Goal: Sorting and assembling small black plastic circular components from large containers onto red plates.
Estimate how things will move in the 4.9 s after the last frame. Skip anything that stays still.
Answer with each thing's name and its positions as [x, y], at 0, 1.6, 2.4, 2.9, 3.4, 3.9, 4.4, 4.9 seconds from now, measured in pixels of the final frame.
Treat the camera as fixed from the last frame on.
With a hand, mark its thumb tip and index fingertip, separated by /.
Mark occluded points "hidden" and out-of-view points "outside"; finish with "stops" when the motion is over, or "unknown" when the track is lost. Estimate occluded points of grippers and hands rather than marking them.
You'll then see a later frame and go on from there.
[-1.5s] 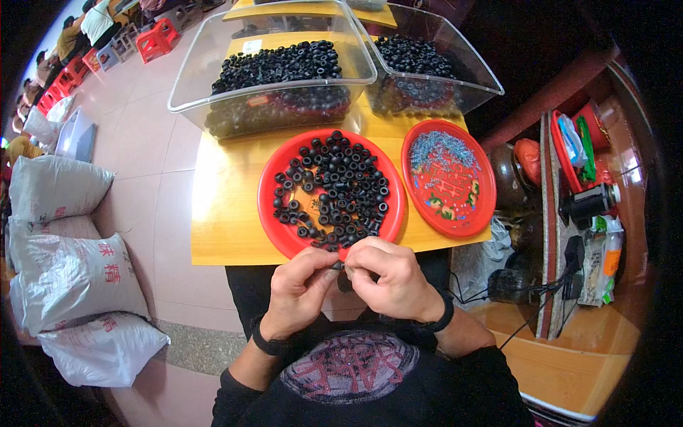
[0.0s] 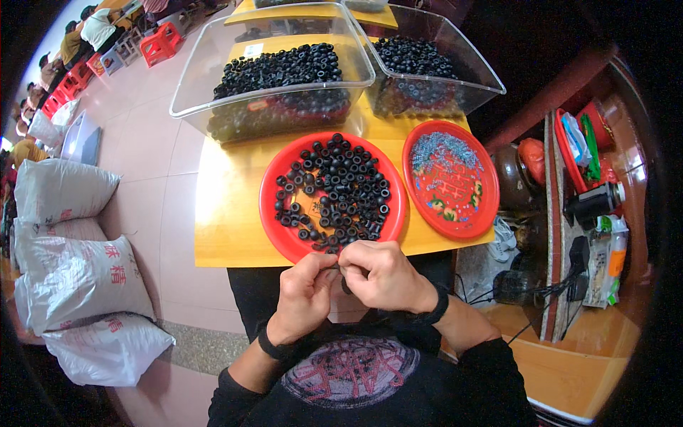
small black plastic ring: [336, 267] hidden [357, 254] [353, 267] [352, 270] [354, 267] [357, 265] [343, 259]
left hand: [332, 272]/[335, 262] [364, 271]/[371, 254] [352, 266]/[356, 241] [352, 271]/[353, 258] [349, 275]/[350, 242] [372, 274]/[376, 257] [347, 270]/[353, 251] [344, 267]/[343, 254]
right hand: [353, 264]/[349, 266] [354, 283]/[342, 285] [366, 256]/[346, 240] [363, 266]/[344, 254] [360, 280]/[339, 265] [358, 282]/[347, 288] [359, 268]/[340, 252] [362, 262]/[357, 254]

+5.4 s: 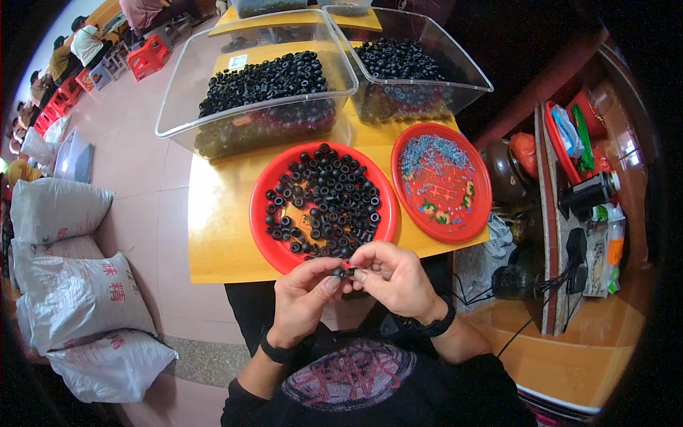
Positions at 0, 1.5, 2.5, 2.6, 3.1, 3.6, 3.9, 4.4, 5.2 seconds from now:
small black plastic ring: [340, 273] [337, 271] [336, 280] [336, 279] [337, 275] [347, 281] [352, 281] hidden hidden
left hand: [334, 280]/[338, 260] [335, 279]/[333, 264] [332, 284]/[333, 276] [332, 284]/[332, 276] [337, 282]/[333, 274] [342, 288]/[343, 275] [350, 287]/[347, 260] [366, 280]/[367, 260] [287, 268]/[286, 253]
right hand: [359, 273]/[351, 264] [360, 273]/[357, 265] [350, 282]/[347, 278] [349, 282]/[346, 278] [347, 276]/[346, 273] [354, 287]/[326, 273] [357, 288]/[336, 275] [352, 285]/[343, 290] [441, 136]/[432, 125]

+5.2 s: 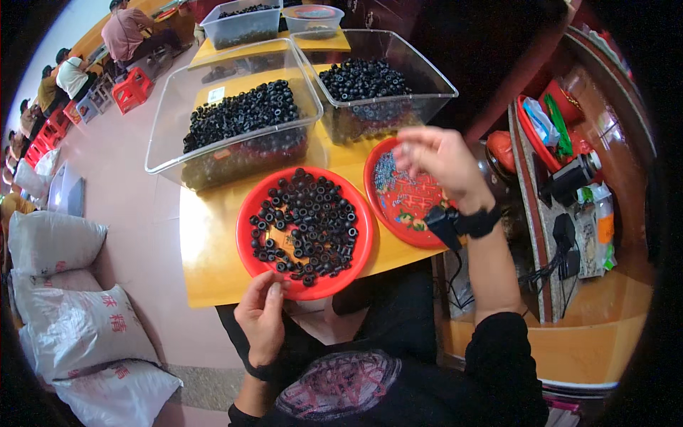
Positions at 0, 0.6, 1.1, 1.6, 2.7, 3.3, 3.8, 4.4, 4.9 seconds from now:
small black plastic ring: hidden hidden hidden [305, 284] [264, 277] [274, 281] [304, 282] [308, 284] [311, 286]
left hand: [275, 286]/[274, 273] [261, 281]/[253, 271] [286, 273]/[294, 259] [308, 292]/[301, 278] [261, 285]/[259, 270] [270, 289]/[271, 274] [298, 291]/[300, 274] [304, 290]/[306, 276] [313, 295]/[309, 280]
right hand: [407, 149]/[398, 139] [394, 216]/[385, 209] [400, 219]/[403, 215] [352, 278]/[349, 272] [318, 278]/[321, 277] [305, 276]/[299, 270] [321, 278]/[313, 273] [325, 282]/[319, 276] [329, 285]/[322, 278]

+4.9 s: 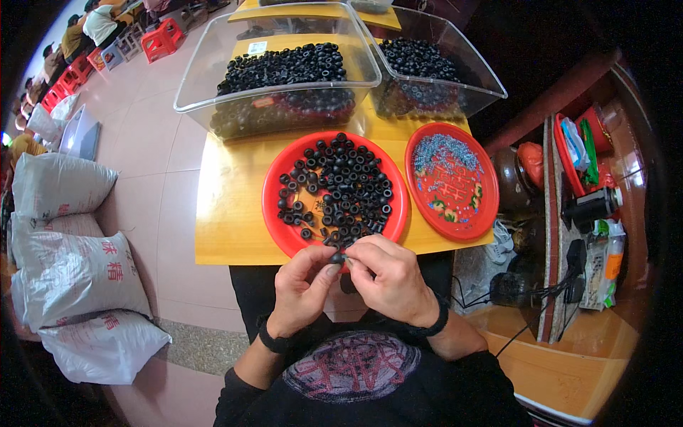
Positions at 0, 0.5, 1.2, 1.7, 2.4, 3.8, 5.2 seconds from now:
small black plastic ring: [337, 258] [337, 269] [338, 267] [335, 264] [337, 265] [353, 275] hidden
left hand: [336, 269]/[334, 252] [332, 277]/[334, 265] [333, 269]/[336, 264] [335, 271]/[335, 259] [332, 272]/[333, 259] [344, 278]/[352, 265] [302, 252]/[304, 239]
right hand: [357, 260]/[352, 251] [354, 268]/[353, 265] [348, 268]/[346, 263] [348, 267]/[344, 263] [352, 267]/[350, 263] [355, 281]/[331, 261] [447, 184]/[445, 177]

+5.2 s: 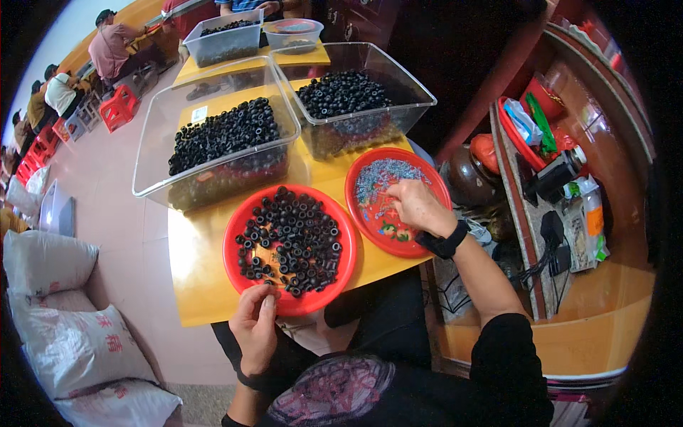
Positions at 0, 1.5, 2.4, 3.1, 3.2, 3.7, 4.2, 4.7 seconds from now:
small black plastic ring: hidden [291, 287] [292, 298] [258, 292] [259, 292] [281, 295] [297, 294] [298, 296]
left hand: [271, 299]/[271, 288] [288, 293]/[284, 276] [285, 302]/[289, 285] [252, 299]/[255, 281] [253, 299]/[256, 281] [277, 301]/[278, 285] [290, 302]/[292, 285] [294, 303]/[297, 289]
right hand: [398, 205]/[394, 199] [338, 288]/[334, 283] [303, 302]/[297, 286] [288, 284]/[290, 282] [288, 286]/[288, 283] [308, 276]/[302, 271] [316, 284]/[308, 279] [314, 291]/[306, 288]

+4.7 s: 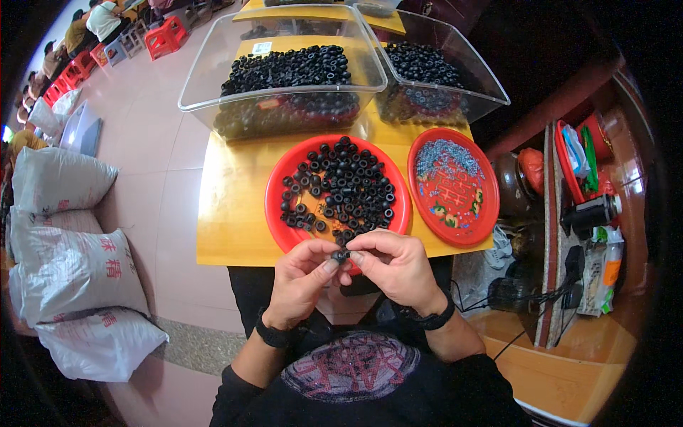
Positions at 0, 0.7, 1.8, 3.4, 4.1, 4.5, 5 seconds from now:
left hand: [333, 263]/[338, 248] [335, 267]/[337, 253] [337, 268]/[341, 257] [324, 260]/[324, 247] [328, 238]/[338, 219] [323, 239]/[331, 225] [314, 229]/[320, 210]
right hand: [359, 255]/[350, 249] [356, 261]/[355, 256] [352, 260]/[347, 258] [404, 188]/[393, 185] [450, 213]/[451, 217] [440, 198]/[437, 193] [443, 199]/[441, 199]

